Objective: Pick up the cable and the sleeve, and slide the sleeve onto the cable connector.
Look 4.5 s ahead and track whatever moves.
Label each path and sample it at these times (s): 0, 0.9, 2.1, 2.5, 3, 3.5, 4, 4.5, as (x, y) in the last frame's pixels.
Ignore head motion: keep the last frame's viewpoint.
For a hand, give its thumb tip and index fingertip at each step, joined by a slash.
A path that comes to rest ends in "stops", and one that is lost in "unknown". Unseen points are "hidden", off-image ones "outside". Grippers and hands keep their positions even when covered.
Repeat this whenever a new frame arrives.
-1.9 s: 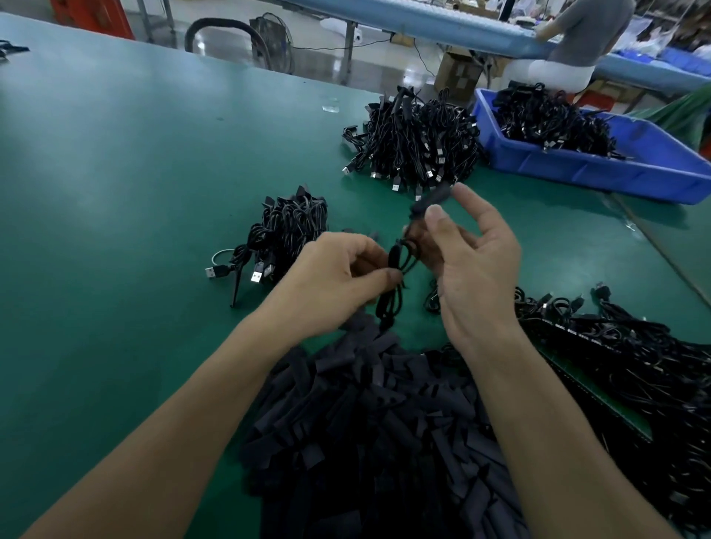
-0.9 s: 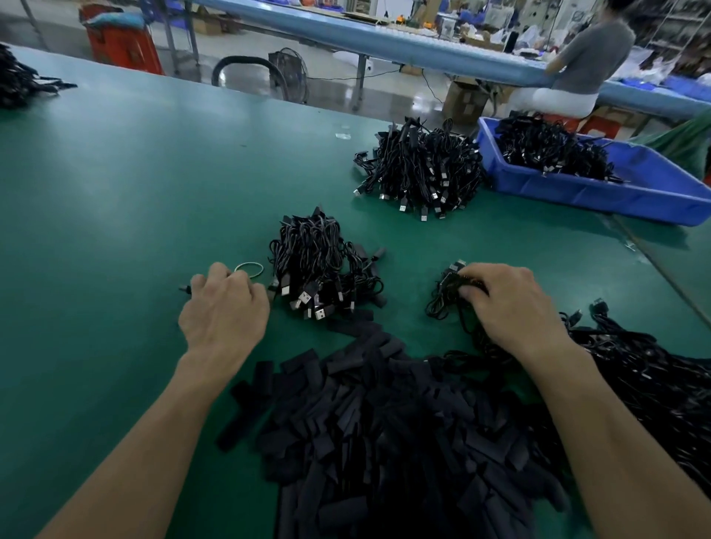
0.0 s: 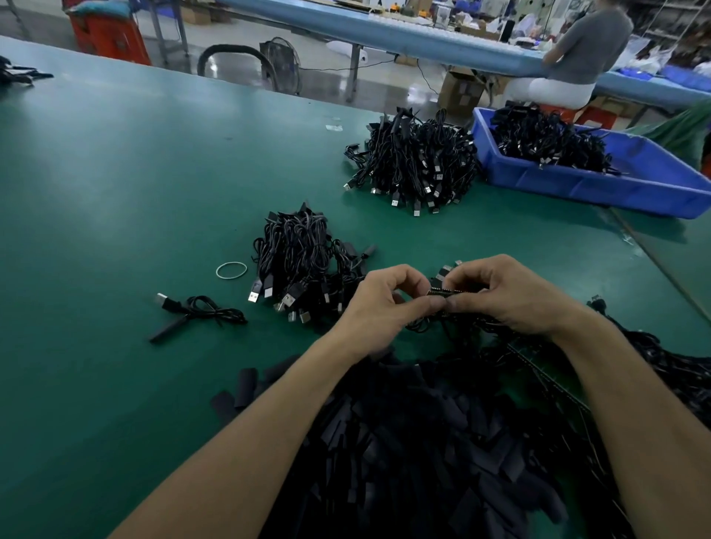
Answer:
black USB cable with small circuit board: (424, 315) (390, 286) (356, 284) (362, 287) (373, 286) (378, 287) (379, 291) (383, 292)
black sleeve: hidden hidden (386, 291) (415, 286) (416, 284) (418, 283) (417, 289) (418, 291)
circuit board strip with attached black cables: (461, 302) (478, 285) (526, 314) stops
left hand: (439, 300)/(426, 299) (377, 190)/(378, 197) (364, 271)/(363, 282) (364, 270)/(375, 282) (374, 276)/(383, 279) (379, 278)/(389, 284) (377, 283)/(390, 286) (390, 285)/(372, 294)
right hand: (440, 305)/(442, 303) (480, 253)/(488, 247) (394, 294)/(389, 297) (403, 288)/(404, 271) (409, 280)/(408, 272) (414, 278)/(413, 270) (407, 295)/(405, 275) (406, 294)/(401, 280)

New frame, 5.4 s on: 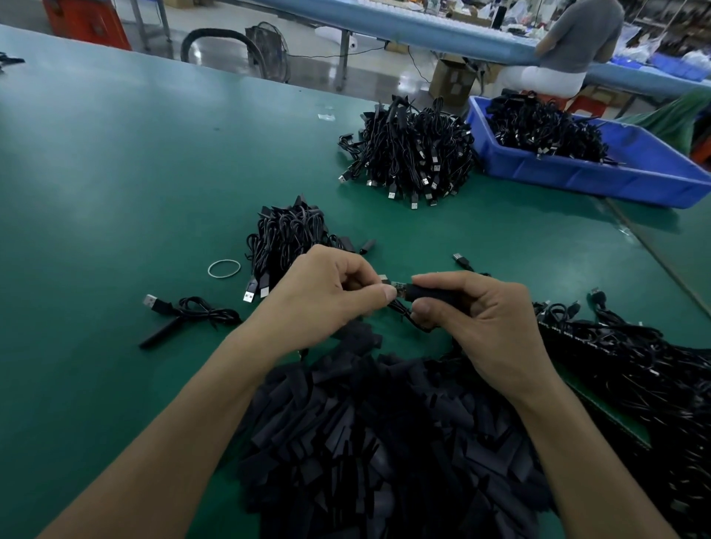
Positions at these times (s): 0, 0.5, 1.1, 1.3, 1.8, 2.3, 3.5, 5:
black USB cable with small circuit board: (389, 292) (390, 294) (392, 302) (397, 302) (397, 299) (396, 295) (348, 242) hidden
black sleeve: (429, 293) (426, 296) (426, 299) (430, 300) (431, 298) (430, 283) (365, 183) hidden
circuit board strip with attached black cables: (544, 313) (544, 313) (544, 313) (544, 313) (544, 313) (544, 313) (544, 313) (483, 310)
left hand: (395, 288)/(379, 304) (392, 294)/(377, 308) (394, 299)/(389, 314) (399, 301)/(392, 318) (402, 294)/(386, 314) (394, 294)/(395, 310) (370, 262)/(353, 216) (450, 297)/(448, 300)
right hand: (414, 305)/(410, 273) (414, 297)/(412, 280) (416, 301)/(413, 287) (421, 299)/(416, 287) (415, 298)/(415, 283) (423, 283)/(441, 247) (457, 226)/(469, 188) (456, 312)/(455, 306)

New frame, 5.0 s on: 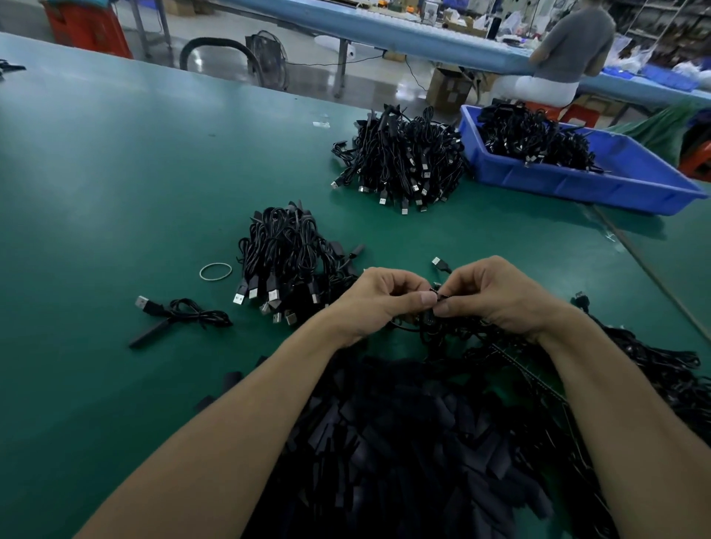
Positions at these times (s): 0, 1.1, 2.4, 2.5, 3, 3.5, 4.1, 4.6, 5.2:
black USB cable with small circuit board: (414, 313) (341, 261) (358, 288) (360, 289) (366, 294) (368, 305) (374, 295) (381, 301) (377, 306)
black sleeve: hidden hidden (402, 296) (406, 294) (407, 293) (401, 305) (409, 297) (417, 303) (410, 304)
circuit board strip with attached black cables: (458, 311) (490, 317) stops
left hand: (433, 299)/(430, 302) (336, 253)/(336, 251) (354, 274)/(363, 291) (357, 275)/(363, 292) (367, 280)/(375, 295) (373, 293)/(374, 298) (374, 294)/(369, 297) (382, 303)/(375, 301) (377, 309)/(377, 294)
right hand: (436, 314)/(437, 308) (349, 346)/(334, 324) (388, 298)/(390, 283) (394, 296)/(393, 283) (393, 296)/(395, 275) (383, 313)/(380, 293) (400, 299)/(398, 287) (401, 307)/(400, 290) (392, 309)/(390, 289)

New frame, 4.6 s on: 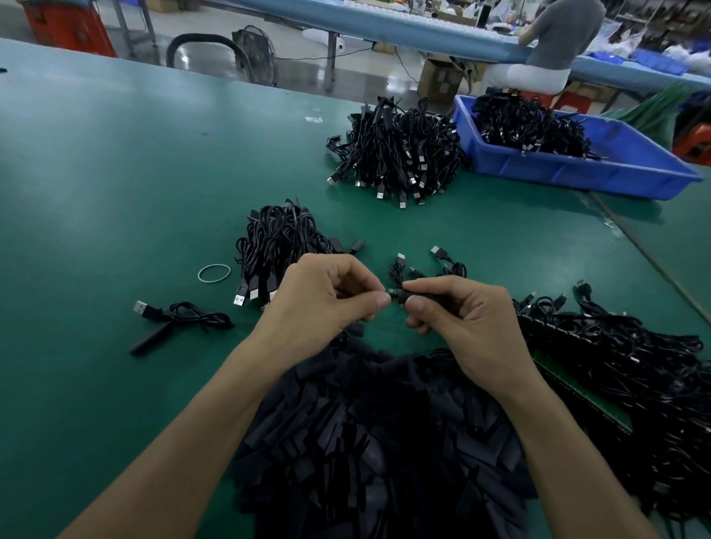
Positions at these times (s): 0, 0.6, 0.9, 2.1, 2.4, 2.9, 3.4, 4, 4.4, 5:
black USB cable with small circuit board: (386, 297) (381, 302) (383, 306) (380, 299) (394, 290) (298, 223) hidden hidden hidden hidden
black sleeve: (422, 298) (414, 299) (417, 302) (430, 252) (448, 233) hidden hidden hidden hidden hidden
circuit board strip with attached black cables: (524, 312) (524, 312) (524, 312) (524, 312) (524, 312) (456, 289) (465, 299) (464, 301) (484, 275) (506, 268)
left hand: (386, 298)/(379, 297) (381, 305)/(380, 289) (382, 309)/(387, 291) (411, 306)/(392, 274) (399, 296)/(400, 290) (298, 212)/(294, 210) (445, 286)/(433, 286) (443, 297)/(439, 296) (451, 250)/(451, 253) (424, 250)/(424, 258)
right hand: (405, 302)/(404, 284) (396, 304)/(394, 284) (397, 306)/(396, 290) (421, 261)/(444, 228) (451, 241)/(471, 207) (458, 300)/(447, 299) (438, 297)/(441, 295) (449, 301)/(445, 297) (484, 247)/(497, 247) (539, 230)/(546, 235)

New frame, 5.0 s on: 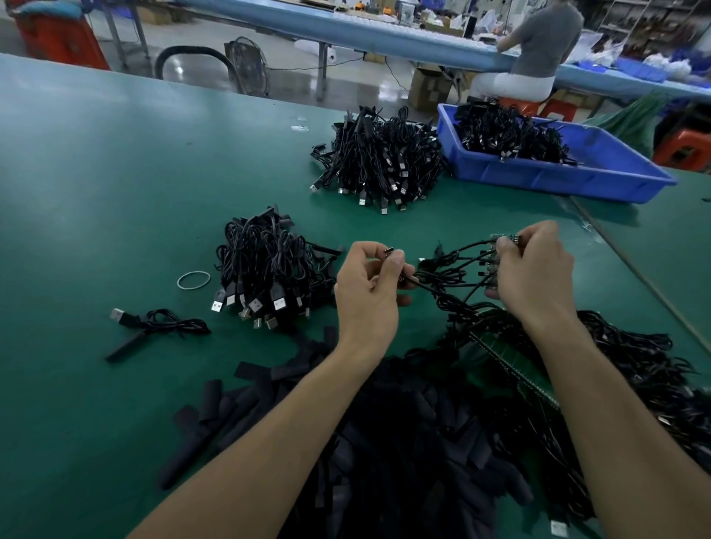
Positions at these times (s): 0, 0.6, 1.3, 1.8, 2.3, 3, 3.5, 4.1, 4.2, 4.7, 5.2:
circuit board strip with attached black cables: (472, 270) (459, 258) (424, 198) (325, 200) (342, 224) (378, 308) (430, 273) stops
black USB cable with small circuit board: hidden hidden hidden hidden (429, 268) (370, 243) (314, 245) (328, 289) (336, 290) stops
black sleeve: hidden hidden hidden hidden hidden hidden hidden (356, 303) (367, 286) (384, 283) (376, 287)
left hand: (394, 254)/(393, 261) (399, 253)/(395, 261) (367, 196)/(362, 189) (337, 192)/(338, 196) (352, 214)/(352, 239) (357, 204)/(387, 209) (308, 207)/(339, 241) (331, 262)/(327, 276) (328, 263)/(319, 277) (333, 277)/(334, 282) (332, 271)/(336, 290)
right hand: (505, 232)/(512, 238) (478, 221)/(487, 222) (443, 153)/(446, 133) (397, 259)/(389, 236) (437, 213)/(425, 207) (374, 247)/(371, 246) (361, 348)/(352, 324) (356, 311)/(361, 304) (365, 291)/(358, 281) (371, 284)/(365, 263) (359, 291)/(360, 268)

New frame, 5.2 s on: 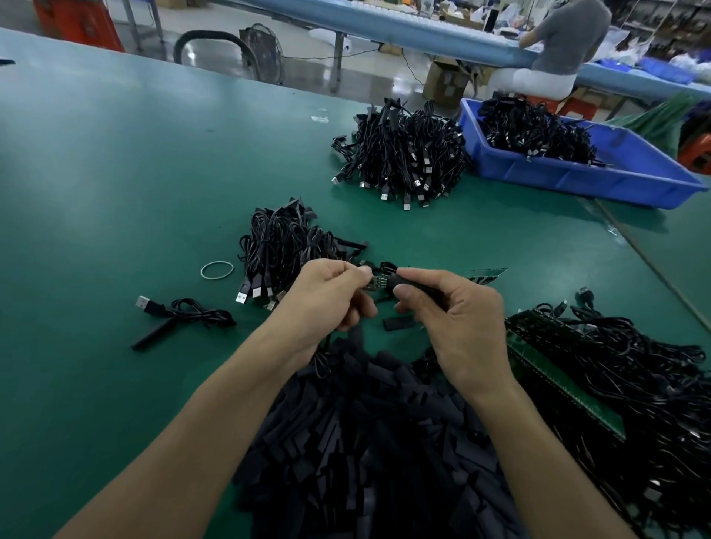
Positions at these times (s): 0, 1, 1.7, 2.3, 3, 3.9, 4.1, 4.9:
black USB cable with small circuit board: (371, 284) (371, 291) (388, 292) (392, 297) (390, 301) (387, 316) (416, 293) (317, 231)
black sleeve: (414, 288) (410, 292) (438, 295) (432, 299) (423, 284) (424, 267) (454, 242) hidden
left hand: (365, 268)/(369, 289) (373, 272)/(371, 299) (385, 293)/(380, 295) (391, 302)/(387, 297) (390, 302)/(384, 292) (405, 294)/(389, 272) (423, 316)/(415, 294) (318, 217)/(314, 211)
right hand: (396, 291)/(399, 267) (390, 302)/(388, 273) (415, 294)/(413, 280) (409, 302)/(405, 283) (409, 290)/(430, 254) (417, 269)/(430, 240) (447, 244)/(468, 223) (497, 292)/(462, 262)

